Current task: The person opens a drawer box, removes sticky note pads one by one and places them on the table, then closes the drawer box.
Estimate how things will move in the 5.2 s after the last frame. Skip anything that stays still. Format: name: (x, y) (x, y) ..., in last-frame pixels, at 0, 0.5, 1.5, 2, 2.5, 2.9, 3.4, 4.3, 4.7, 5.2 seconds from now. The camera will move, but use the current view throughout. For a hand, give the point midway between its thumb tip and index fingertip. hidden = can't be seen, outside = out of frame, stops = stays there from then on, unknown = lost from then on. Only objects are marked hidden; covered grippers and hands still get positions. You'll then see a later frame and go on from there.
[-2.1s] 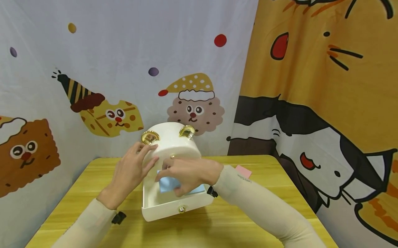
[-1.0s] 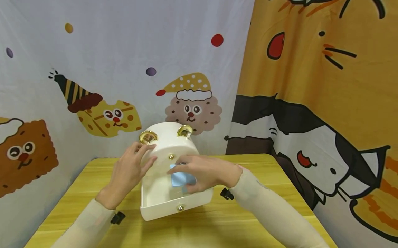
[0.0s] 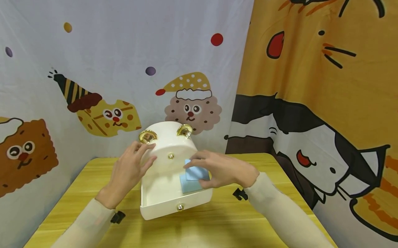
blue sticky note pad: (197, 171) (204, 170) (221, 167) (230, 168) (234, 172) (235, 177) (234, 179) (232, 180) (229, 181) (227, 180)
right hand: (193, 177) (201, 175) (219, 172) (228, 172) (232, 175) (233, 179) (234, 182) (233, 186) (230, 187) (227, 186)

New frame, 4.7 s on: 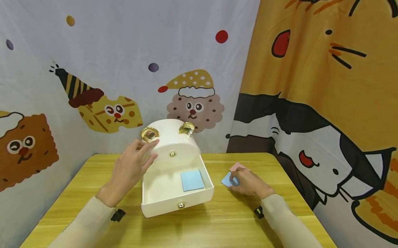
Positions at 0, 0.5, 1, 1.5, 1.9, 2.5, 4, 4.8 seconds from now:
right hand: (231, 186) (228, 185) (227, 184) (228, 184) (228, 178) (228, 164) (192, 166) (180, 179)

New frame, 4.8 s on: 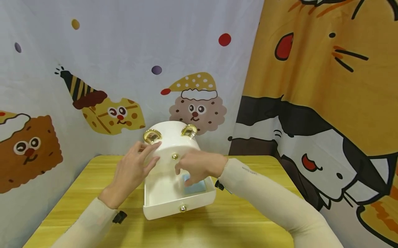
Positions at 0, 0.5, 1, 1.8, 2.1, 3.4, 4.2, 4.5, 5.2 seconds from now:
blue sticky note pad: (194, 184) (194, 184) (195, 185) (185, 187) (183, 187) (178, 182) (187, 182) (187, 182) (194, 178)
right hand: (182, 181) (184, 187) (185, 189) (178, 192) (178, 192) (175, 188) (181, 186) (183, 186) (190, 181)

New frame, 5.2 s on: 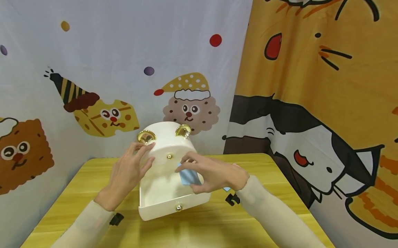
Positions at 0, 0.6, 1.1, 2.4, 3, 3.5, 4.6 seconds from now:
blue sticky note pad: (189, 176) (197, 173) (207, 170) (233, 168) (242, 168) (246, 170) (250, 174)
right hand: (185, 180) (192, 177) (202, 174) (230, 171) (239, 171) (243, 172) (247, 176)

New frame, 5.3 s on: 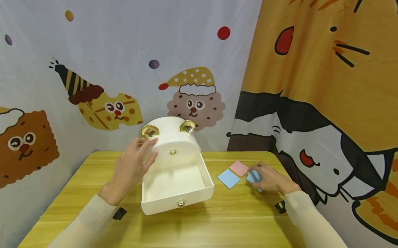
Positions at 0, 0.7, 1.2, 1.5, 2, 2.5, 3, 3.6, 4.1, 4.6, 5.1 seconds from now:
right hand: (251, 180) (251, 181) (251, 182) (250, 181) (250, 181) (251, 179) (249, 175) (244, 170) (235, 173) (226, 178) (214, 188)

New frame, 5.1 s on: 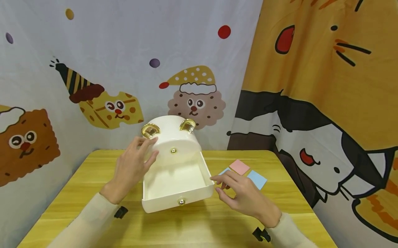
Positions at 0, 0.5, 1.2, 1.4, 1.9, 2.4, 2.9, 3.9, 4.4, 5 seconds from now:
white drawer with gold knob: (178, 191) (178, 191) (178, 191) (178, 191) (178, 191) (178, 191) (177, 189) (175, 175) (175, 169) (175, 165)
right hand: (215, 186) (202, 196) (184, 207) (183, 208) (181, 206) (181, 206) (181, 202) (178, 186) (177, 179) (175, 171)

